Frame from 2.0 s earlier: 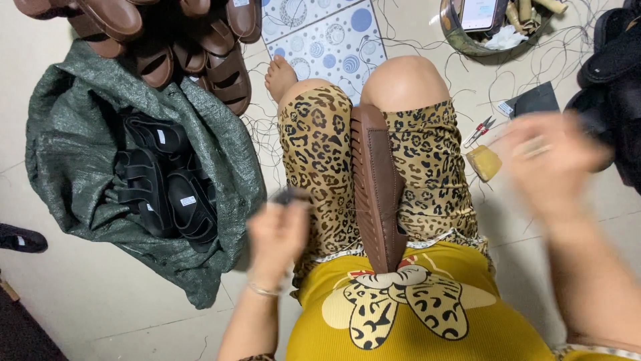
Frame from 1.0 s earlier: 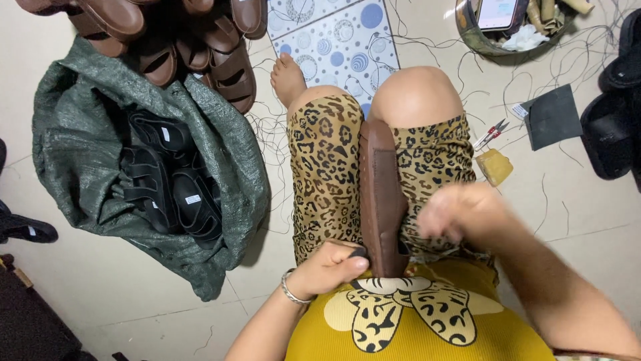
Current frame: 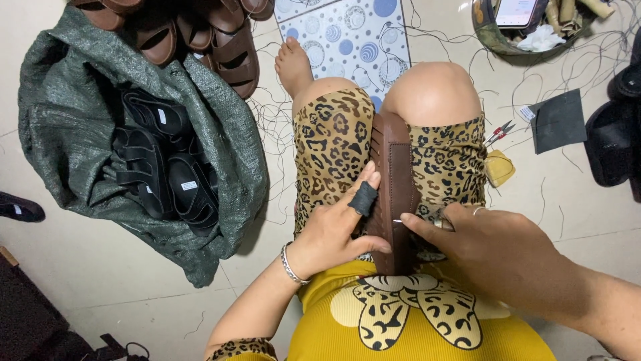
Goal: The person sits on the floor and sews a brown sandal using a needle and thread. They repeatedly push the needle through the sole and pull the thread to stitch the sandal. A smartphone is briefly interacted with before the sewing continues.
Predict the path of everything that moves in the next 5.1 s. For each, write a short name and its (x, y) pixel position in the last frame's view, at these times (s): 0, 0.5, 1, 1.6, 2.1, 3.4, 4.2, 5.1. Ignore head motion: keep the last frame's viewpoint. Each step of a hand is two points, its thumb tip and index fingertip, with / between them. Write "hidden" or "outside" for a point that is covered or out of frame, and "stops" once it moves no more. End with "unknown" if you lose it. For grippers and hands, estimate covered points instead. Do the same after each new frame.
brown sandal with stitched sole: (393, 193) (389, 202) (393, 196) (393, 196) (390, 209) (390, 191) (391, 190) (398, 190)
sewing awl needle: (426, 223) (401, 225) (470, 218) (452, 216) hidden (528, 147) (424, 213) (418, 210)
dark sewing thread: (381, 226) (369, 224) (428, 220) (416, 226) hidden (438, 192) hidden (370, 210)
left hand: (391, 250)/(374, 175) (370, 237)/(357, 211) (366, 223)/(369, 213) (400, 253)/(389, 260) (329, 269)/(327, 271) (238, 137)/(233, 140) (389, 246)/(374, 164) (331, 235)/(337, 238)
right hand: (454, 248)/(410, 217) (402, 232)/(400, 212) (497, 231)/(461, 202) (417, 223)/(413, 226) (379, 240)/(370, 235) (499, 161)/(502, 135) (455, 238)/(412, 210) (417, 223)/(415, 201)

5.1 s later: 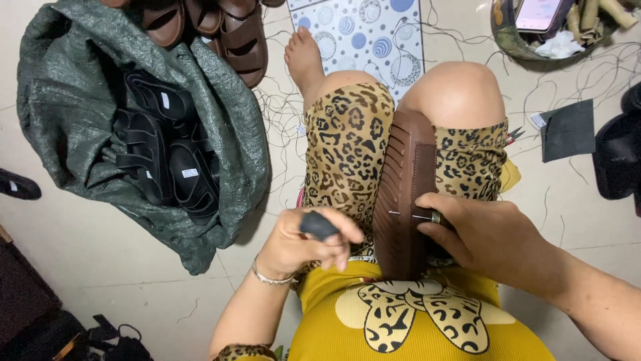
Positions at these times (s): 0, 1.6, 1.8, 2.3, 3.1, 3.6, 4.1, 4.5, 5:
sewing awl needle: (425, 217) hidden hidden hidden (428, 209) (435, 205) (428, 208) (532, 167) (427, 206)
dark sewing thread: (379, 215) (416, 210) hidden hidden hidden hidden (381, 214) (441, 188) (387, 221)
left hand: (338, 238)/(343, 240) (360, 223)/(349, 206) (352, 257)/(358, 263) (274, 74)/(309, 79) (392, 240)/(385, 154) (402, 231)/(391, 158) (363, 246)/(367, 244) (368, 206)/(363, 209) (390, 227)/(390, 193)
right hand: (423, 229)/(422, 207) outside (556, 172)/(554, 152) (464, 248)/(442, 263) (456, 226)/(422, 207) (441, 250)/(423, 201) (430, 218)/(428, 190) (538, 203)/(527, 170) (448, 228)/(421, 203)

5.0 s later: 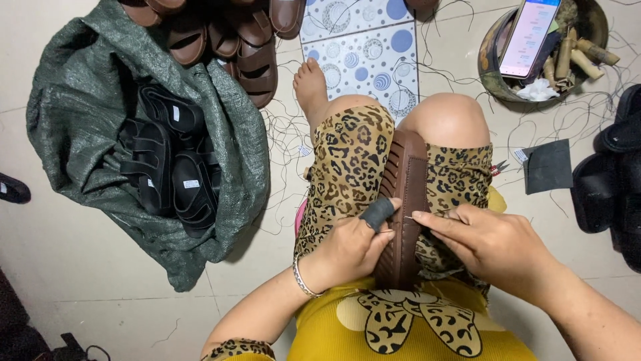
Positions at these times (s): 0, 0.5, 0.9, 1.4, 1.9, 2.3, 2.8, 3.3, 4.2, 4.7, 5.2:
sewing awl needle: (426, 219) (416, 217) (539, 230) (463, 231) (435, 247) outside (444, 256) (538, 181) (429, 217) (421, 216) (413, 215)
dark sewing thread: (389, 229) (387, 213) (433, 219) (424, 224) (415, 256) (401, 210) (382, 150) (470, 156) hidden hidden (386, 209)
left hand: (391, 235)/(394, 202) (387, 226)/(379, 184) (358, 216)/(363, 174) (373, 231)/(364, 239) (409, 295)/(386, 292) (360, 263)/(330, 270) (320, 116)/(333, 96) (245, 120)/(227, 124) (397, 237)/(391, 168) (396, 237)/(390, 166) (360, 218)/(367, 216)
right hand: (444, 239)/(420, 215) (415, 226)/(415, 204) (527, 243)/(506, 200) (444, 240)/(436, 224) (408, 256)/(390, 248) (624, 152)/(635, 138) (451, 267)/(436, 270) (522, 187)/(527, 150) (455, 245)/(417, 209) (404, 209)/(405, 203) (413, 223)/(413, 193)

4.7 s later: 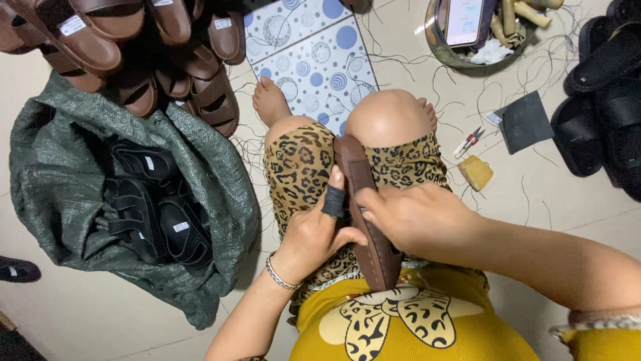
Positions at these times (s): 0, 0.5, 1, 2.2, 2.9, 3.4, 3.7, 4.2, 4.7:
brown sandal with stitched sole: (368, 213) (370, 219) (367, 215) (367, 215) (370, 213) (376, 201) stops
sewing awl needle: (390, 214) (378, 217) (441, 210) (502, 148) (413, 230) (453, 198) (476, 180) (476, 165) (480, 162)
dark sewing thread: hidden (348, 219) (390, 213) (411, 199) (419, 196) (425, 195) hidden hidden hidden
left hand: (368, 242)/(342, 175) (324, 234)/(331, 230) (311, 213)/(301, 195) (299, 223)/(302, 212) (351, 244)/(346, 219) (362, 262)/(338, 280) (232, 204)/(238, 203) (156, 50)/(131, 62) (209, 82)/(188, 72)
right hand: (368, 214)/(370, 206) (380, 225)/(372, 196) (436, 232)/(417, 217) (492, 130)/(490, 133) (406, 242)/(400, 233) (420, 177)/(436, 213) (462, 145)/(457, 136) (453, 145)/(452, 139) (462, 142)/(463, 137)

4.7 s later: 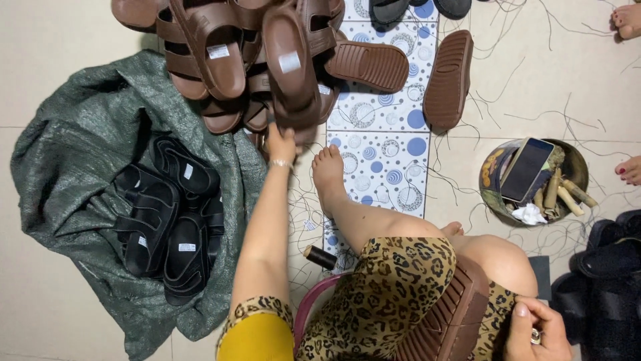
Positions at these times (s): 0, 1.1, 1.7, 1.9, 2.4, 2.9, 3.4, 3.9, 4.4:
brown sandal with stitched sole: (448, 316) (448, 316) (448, 316) (448, 316) (424, 358) (424, 351) (425, 346) outside (434, 360)
sewing awl needle: (535, 335) (532, 332) (517, 327) (528, 330) outside (461, 357) outside outside outside
dark sewing thread: hidden (464, 322) (455, 329) (451, 331) (441, 338) (441, 338) (433, 343) (425, 349) outside
brown two-strap sandal: (290, 65) (310, 94) stops
brown two-strap sandal: hidden (305, 147) (325, 124) (419, 196) stops
left hand: (286, 130)/(272, 114) (295, 189)/(287, 185) (281, 182)/(263, 167) (344, 260)/(343, 242) outside/(431, 311) outside/(433, 308) outside/(433, 305) (419, 359)/(424, 355) (414, 350)/(412, 321)
right hand: (523, 308)/(521, 301) (520, 302)/(521, 297) (506, 303)/(506, 292) (504, 313)/(512, 297) outside/(452, 359) outside/(443, 348) (438, 358)/(449, 344) outside/(466, 347) outside

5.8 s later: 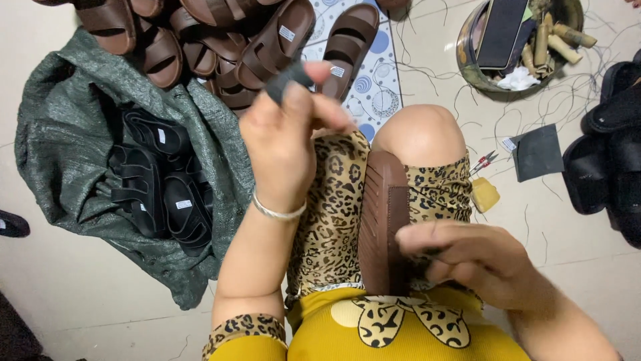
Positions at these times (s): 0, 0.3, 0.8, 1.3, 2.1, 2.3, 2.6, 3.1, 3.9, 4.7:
sewing awl needle: (436, 251) (518, 177) (422, 220) (426, 225) (407, 215) (411, 212) (471, 205) (456, 236) (433, 228) (448, 207)
dark sewing thread: hidden hidden hidden hidden (374, 215) (378, 211) (424, 207) (428, 223) (397, 226) hidden
left hand: (300, 95)/(320, 74) (238, 102)/(240, 118) (381, 249)/(373, 174) (388, 243)/(377, 177) (356, 223)/(349, 234) (360, 234)/(371, 225) (367, 210)/(363, 209) (424, 236)/(406, 249) (351, 174)/(366, 173) (325, 169)/(320, 139)
right hand: (465, 256)/(437, 270) (491, 182)/(488, 173) (444, 240)/(410, 219) (449, 245)/(410, 218) (409, 224)/(406, 199) (412, 222)/(410, 192) (480, 233)/(459, 193) (448, 228)/(433, 235) (434, 245)/(428, 214) (453, 226)/(427, 197)

